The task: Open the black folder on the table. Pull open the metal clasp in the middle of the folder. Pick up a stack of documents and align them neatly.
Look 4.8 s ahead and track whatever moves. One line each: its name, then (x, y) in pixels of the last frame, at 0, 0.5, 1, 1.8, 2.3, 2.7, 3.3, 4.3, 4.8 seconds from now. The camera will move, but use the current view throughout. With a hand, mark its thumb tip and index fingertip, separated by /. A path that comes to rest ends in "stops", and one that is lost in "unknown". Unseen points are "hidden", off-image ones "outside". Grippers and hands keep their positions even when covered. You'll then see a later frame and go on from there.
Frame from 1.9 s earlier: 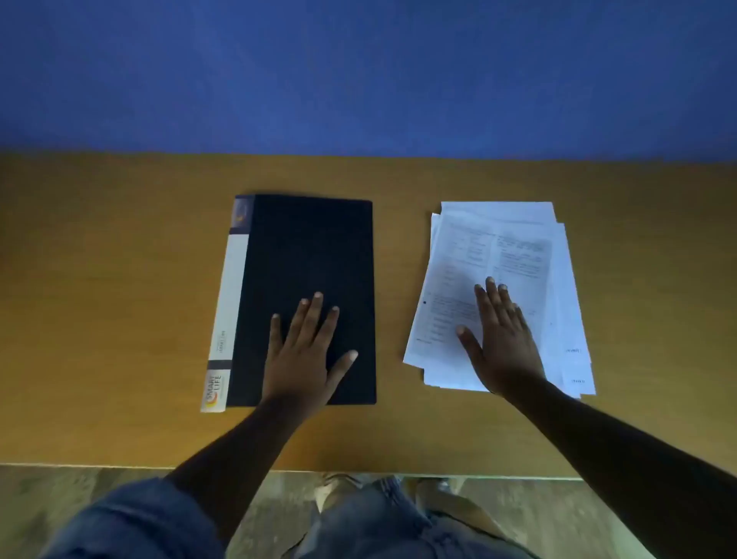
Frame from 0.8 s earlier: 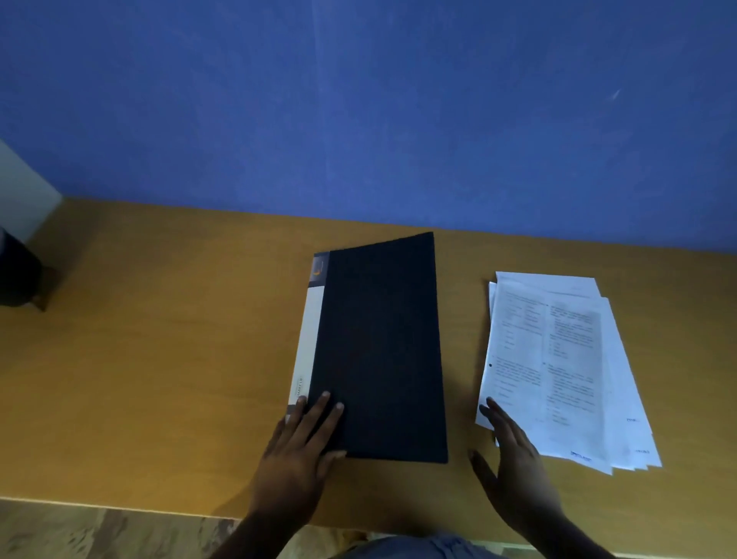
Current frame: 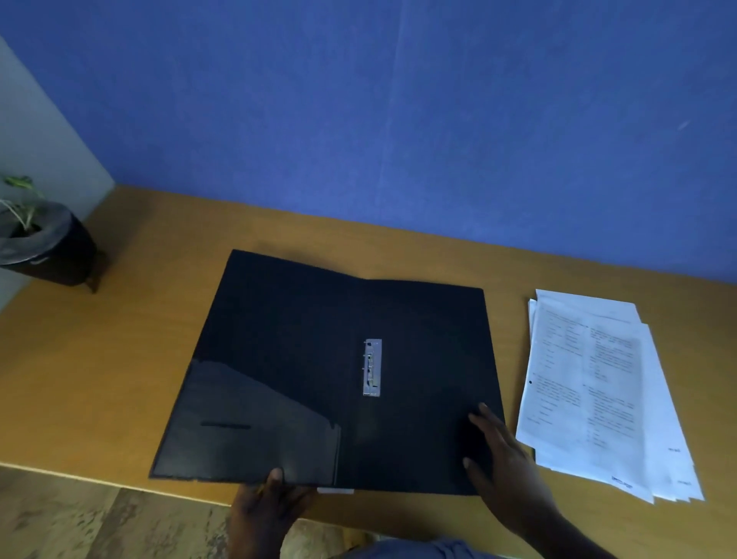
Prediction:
left hand: (276, 472)/(289, 477) (362, 434)/(347, 452) (368, 392)/(354, 388) (380, 364)/(368, 374) (367, 302)/(365, 310) (373, 330)/(375, 338) (548, 393)/(526, 386) (593, 384)/(579, 387) (597, 381)/(588, 370)
right hand: (465, 461)/(471, 414) (460, 451)/(462, 401) (460, 480)/(458, 402) (467, 487)/(454, 403) (469, 486)/(455, 403) (461, 463)/(459, 400) (655, 424)/(668, 413) (676, 430)/(665, 427) (684, 433)/(665, 423)

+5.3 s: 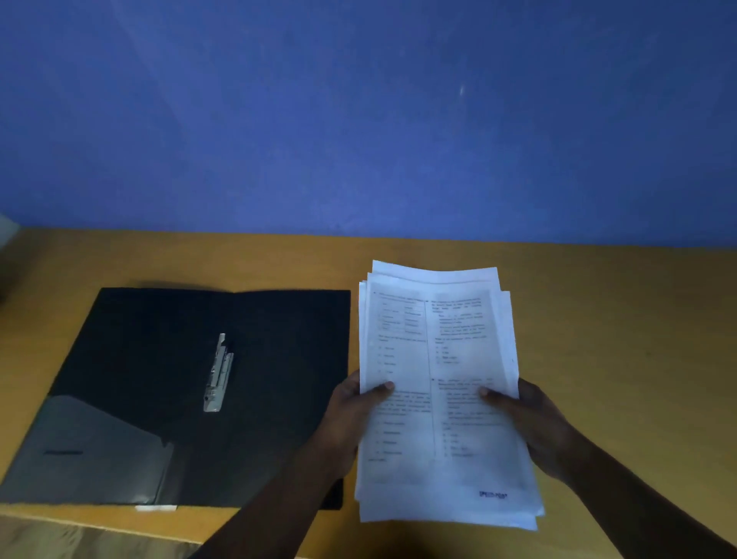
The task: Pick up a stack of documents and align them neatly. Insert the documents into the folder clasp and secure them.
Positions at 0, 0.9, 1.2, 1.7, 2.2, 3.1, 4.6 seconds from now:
stack of printed documents: (440, 392) (172, 338) (119, 339) (144, 348) (190, 344) (273, 382) (285, 349)
left hand: (393, 390)/(396, 376) (164, 336)/(159, 321) (49, 283)/(114, 295) (90, 307)/(127, 285) (165, 332)/(161, 313) (206, 360)/(196, 367) (218, 329)/(222, 333)
right hand: (478, 392)/(468, 384) (261, 343)/(251, 312) (251, 348)/(250, 309) (246, 354)/(272, 327) (278, 371)/(283, 338) (325, 391)/(320, 387) (327, 356)/(333, 350)

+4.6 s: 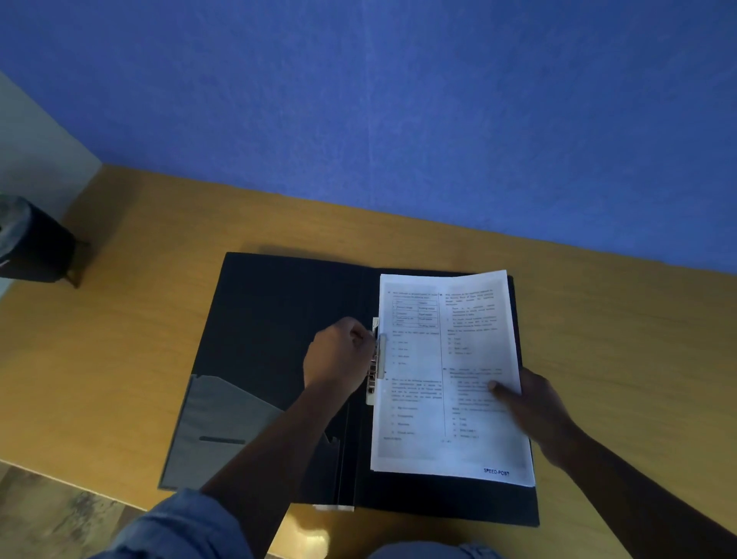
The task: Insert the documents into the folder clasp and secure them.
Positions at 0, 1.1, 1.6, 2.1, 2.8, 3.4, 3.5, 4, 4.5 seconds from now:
left hand: (367, 334)/(369, 338) (510, 467)/(507, 455) (516, 462)/(508, 457) (484, 474)/(502, 441) (392, 481)/(409, 427) (495, 487)/(506, 460) (505, 466)/(502, 458) (504, 456)/(496, 457) (361, 303)/(373, 309)
right hand: (489, 385)/(489, 376) (511, 297)/(487, 274) (517, 300)/(506, 299) (502, 285)/(492, 269) (460, 295)/(432, 271) (507, 295)/(491, 272) (507, 298)/(490, 273) (509, 317)/(508, 295) (513, 333)/(514, 313)

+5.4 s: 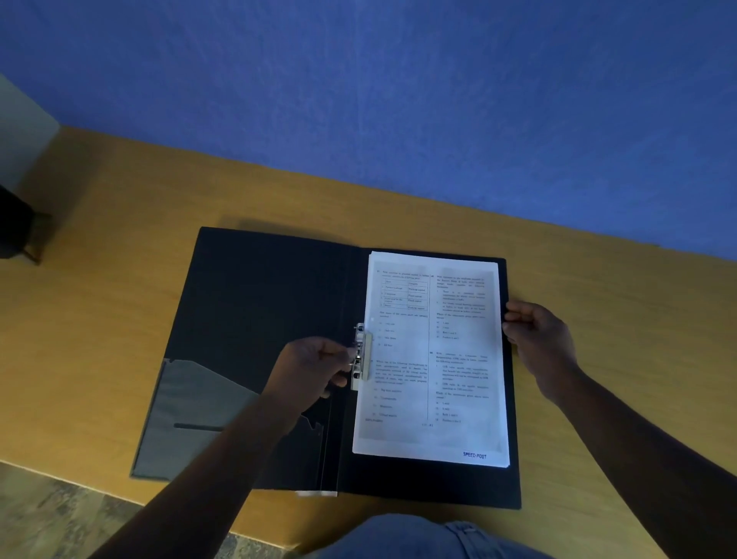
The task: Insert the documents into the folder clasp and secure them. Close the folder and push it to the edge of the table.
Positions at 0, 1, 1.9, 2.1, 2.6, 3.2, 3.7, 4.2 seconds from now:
black folder: (342, 363) (342, 363) (342, 363) (342, 363) (342, 363) (350, 368) (345, 426) (430, 400)
left hand: (350, 353)/(350, 361) (362, 377)/(323, 390) (361, 378)/(325, 388) (362, 378)/(330, 387) (343, 368)/(314, 387) (179, 386)/(177, 393) (215, 386)/(208, 406) (523, 394)/(492, 354)
right hand: (507, 324)/(505, 304) (506, 322)/(506, 304) (506, 326)/(504, 306) (508, 328)/(505, 306) (506, 327)/(506, 309) (490, 432)/(485, 411) (471, 466)/(462, 457) (516, 465)/(486, 462)

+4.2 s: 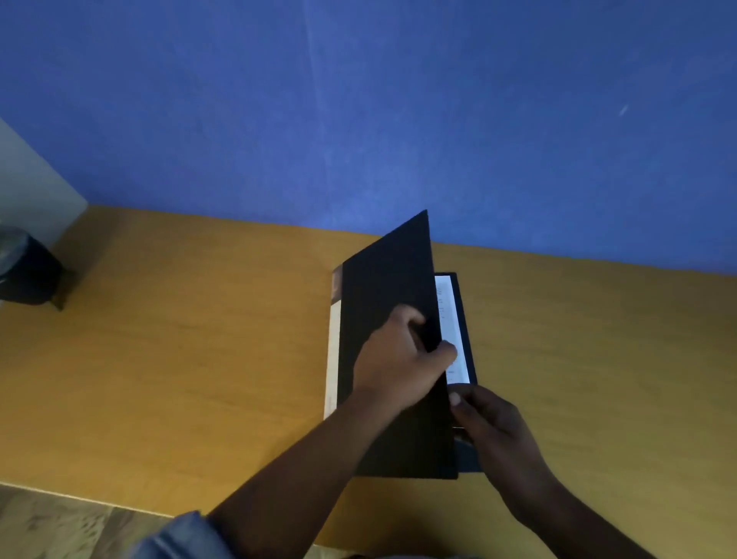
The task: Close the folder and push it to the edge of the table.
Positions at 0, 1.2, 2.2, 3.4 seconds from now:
black folder: (391, 363) (409, 374) (314, 315) (290, 307)
left hand: (450, 337)/(428, 315) (361, 394)/(354, 397) (260, 323)/(259, 329) (239, 325)/(217, 315)
right hand: (454, 393)/(434, 397) (461, 444)/(481, 404) (377, 332)/(378, 331) (344, 344)/(349, 313)

